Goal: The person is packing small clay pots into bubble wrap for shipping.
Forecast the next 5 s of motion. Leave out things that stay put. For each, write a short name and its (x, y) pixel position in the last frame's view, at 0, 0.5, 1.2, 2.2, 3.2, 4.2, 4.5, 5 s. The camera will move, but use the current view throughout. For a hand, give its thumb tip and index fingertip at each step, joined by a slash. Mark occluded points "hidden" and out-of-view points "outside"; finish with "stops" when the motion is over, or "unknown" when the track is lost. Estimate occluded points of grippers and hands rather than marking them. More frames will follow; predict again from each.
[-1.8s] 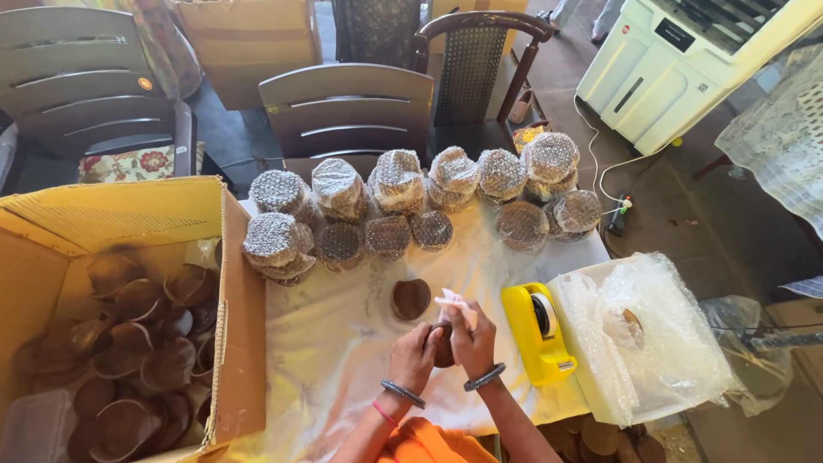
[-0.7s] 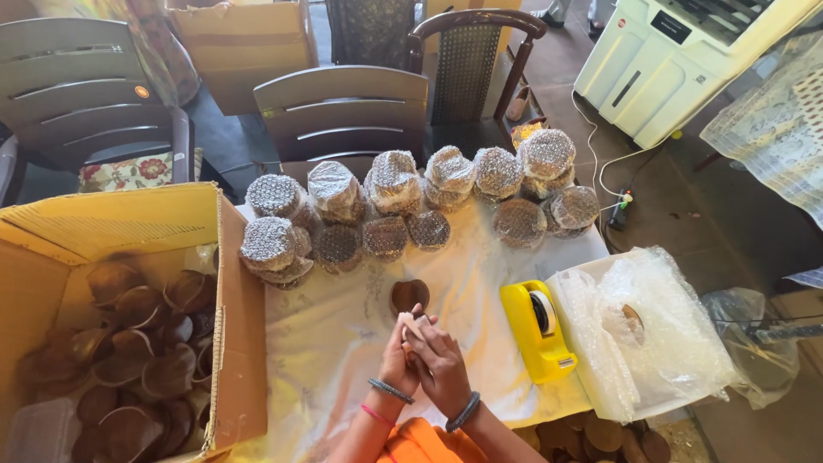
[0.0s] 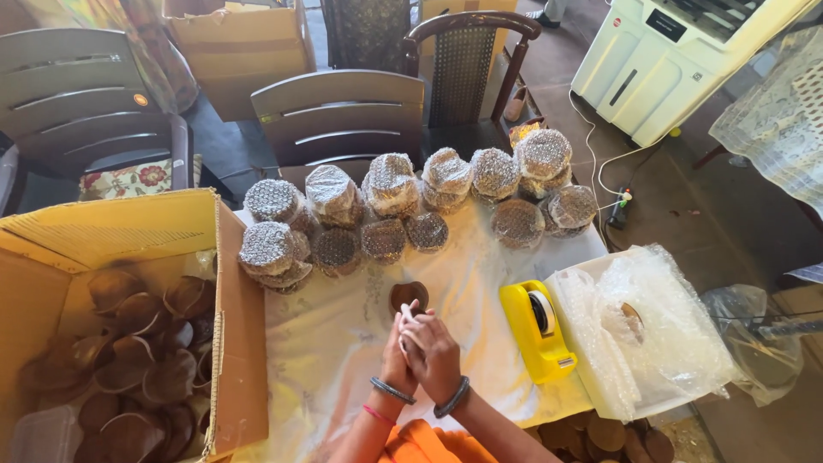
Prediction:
small brown clay pot: (410, 345) (419, 340) (411, 348) (413, 358) (410, 305) (444, 290) stops
pale pink wiping cloth: (409, 314) (437, 346) (407, 316) (510, 338) stops
left hand: (398, 315)/(417, 304) (402, 319)/(410, 300) (396, 317)/(417, 306) (405, 344)/(407, 336) (364, 375)/(372, 372) outside outside outside
right hand: (413, 330)/(412, 319) (445, 325)/(436, 325) (410, 344)/(403, 328) (439, 349)/(440, 341) (423, 297)/(433, 288) (470, 324)/(473, 313) (470, 314)/(473, 307) (485, 338)/(487, 323)

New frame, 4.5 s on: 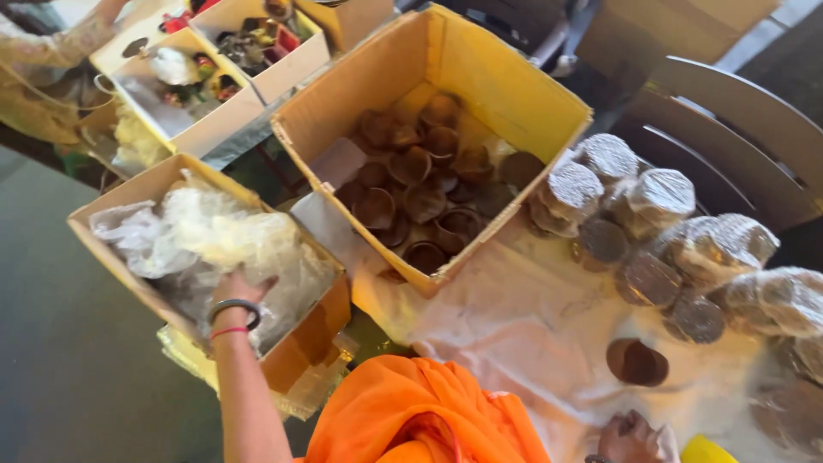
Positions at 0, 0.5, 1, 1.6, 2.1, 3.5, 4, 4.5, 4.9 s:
bubble wrap sheet: outside outside outside outside outside outside outside (634, 439) (619, 431)
left hand: (277, 274)/(234, 258) (320, 219)/(297, 187) (552, 272)/(576, 248) outside outside outside (661, 397)/(671, 384) (635, 379)/(656, 374) (630, 367)/(639, 345)
right hand: (620, 413)/(628, 412) (611, 443)/(625, 437) outside outside outside outside outside (704, 449)/(735, 418) (658, 425)/(661, 406)

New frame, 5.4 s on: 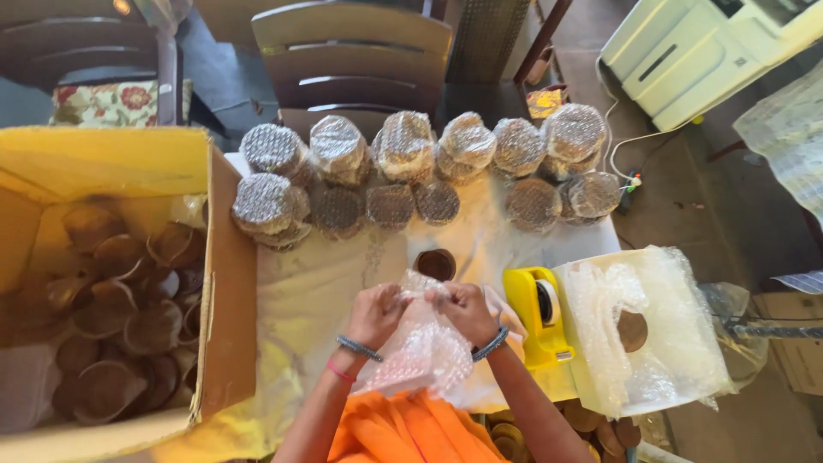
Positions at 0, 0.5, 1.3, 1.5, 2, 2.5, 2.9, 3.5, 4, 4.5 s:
bubble wrap sheet: (424, 337) (425, 309) (426, 339) (416, 327) (426, 293) (394, 313) (360, 290) (458, 282) (433, 276) (419, 268)
left hand: (410, 299)/(393, 300) (381, 292)/(385, 295) (426, 303)/(419, 300) (417, 299)/(404, 301) (404, 300)/(392, 303) (401, 303)/(389, 290) (354, 277)/(340, 299) (431, 277)/(427, 298) (392, 256)/(386, 269) (342, 248)/(331, 244)
right hand: (429, 299)/(431, 307) (469, 269)/(465, 282) (461, 291)/(456, 291) (451, 294)/(447, 278) (459, 279)/(455, 263) (414, 288)/(414, 271) (397, 324)/(395, 311) (491, 293)/(494, 282) (491, 274)/(488, 284) (479, 277)/(483, 278)

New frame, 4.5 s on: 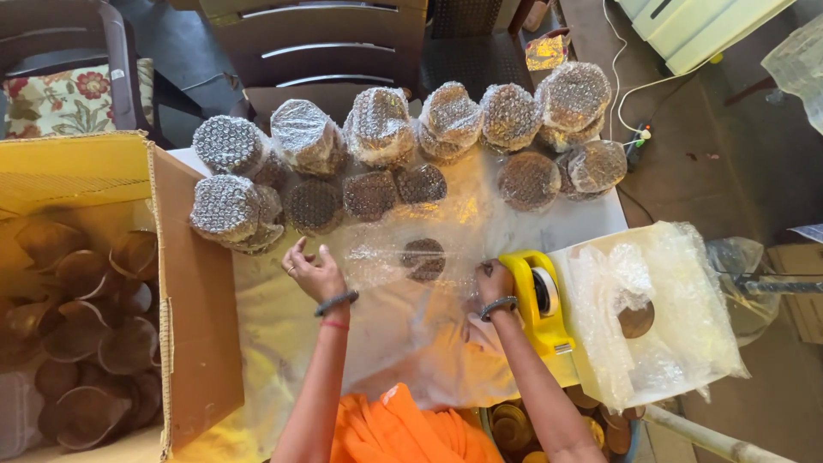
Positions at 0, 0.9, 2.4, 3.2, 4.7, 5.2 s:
small brown clay pot: (423, 260) (423, 260) (423, 260) (423, 260) (386, 307) (386, 305)
bubble wrap sheet: (414, 257) (414, 255) (414, 255) (413, 259) (378, 302) (376, 308)
left hand: (326, 247)/(315, 245) (377, 289)/(372, 278) (396, 270)/(392, 290) (442, 281)/(426, 235) (359, 318)/(350, 300) (361, 333)/(348, 319)
right hand: (478, 264)/(483, 264) (478, 265)/(482, 264) (479, 264)/(484, 264) (464, 273)/(477, 248) (398, 292)/(397, 271) (398, 288)/(394, 272)

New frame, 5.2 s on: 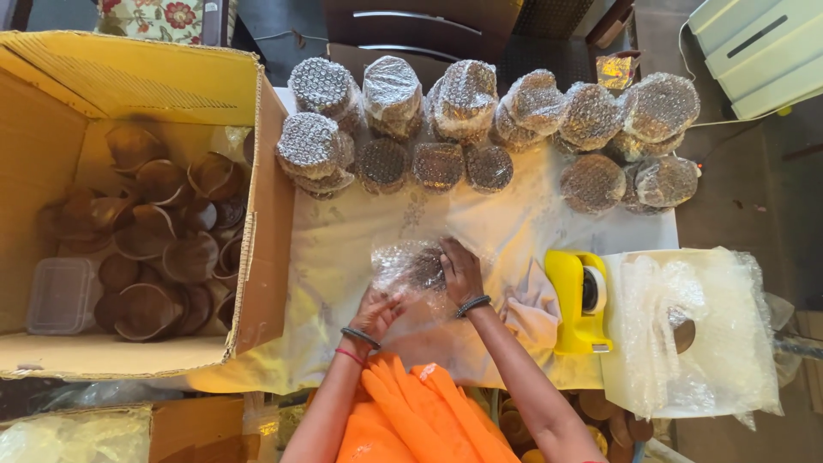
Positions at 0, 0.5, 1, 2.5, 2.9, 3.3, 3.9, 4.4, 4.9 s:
small brown clay pot: (428, 269) (429, 267) (428, 268) (439, 264) (435, 274) (441, 274) (438, 277) (437, 277) (445, 274)
bubble wrap sheet: (418, 270) (418, 267) (417, 268) (434, 264) (429, 271) (435, 274) (439, 274) (438, 273) (447, 271)
left hand: (400, 290)/(390, 275) (393, 297)/(388, 284) (423, 304)/(420, 297) (430, 297)/(427, 237) (418, 313)/(398, 264) (438, 300)/(439, 241) (434, 305)/(426, 242) (428, 303)/(426, 250) (441, 265)/(421, 258)
right hand: (443, 256)/(441, 240) (443, 255)/(441, 239) (444, 255)/(442, 240) (436, 294)/(459, 243) (444, 304)/(460, 246) (448, 308)/(459, 245) (448, 302)/(449, 242) (449, 298)/(445, 248) (463, 273)/(455, 275)

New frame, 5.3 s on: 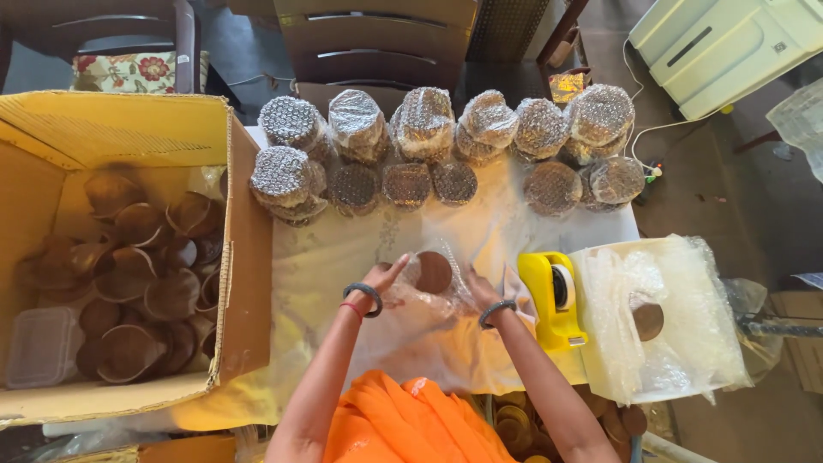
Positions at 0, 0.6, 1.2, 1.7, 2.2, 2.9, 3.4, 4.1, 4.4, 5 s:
bubble wrap sheet: (432, 279) (430, 277) (430, 275) (426, 273) (430, 278) (420, 273) (422, 272) (418, 259) (418, 256) (420, 263)
left hand: (407, 260)/(395, 269) (380, 260)/(377, 255) (424, 269)/(416, 242) (429, 280)/(418, 234) (415, 257)/(412, 255) (411, 306)/(411, 300) (414, 315)/(405, 261) (435, 304)/(426, 256) (427, 296)/(424, 252) (423, 292)/(429, 259)
right hand: (466, 261)/(454, 278) (476, 254)/(495, 237) (457, 249)/(461, 243) (448, 252)/(443, 248) (445, 274)/(450, 253) (420, 286)/(420, 261) (440, 310)/(417, 269) (442, 250)/(442, 233) (448, 269)/(442, 261) (453, 293)/(449, 269)

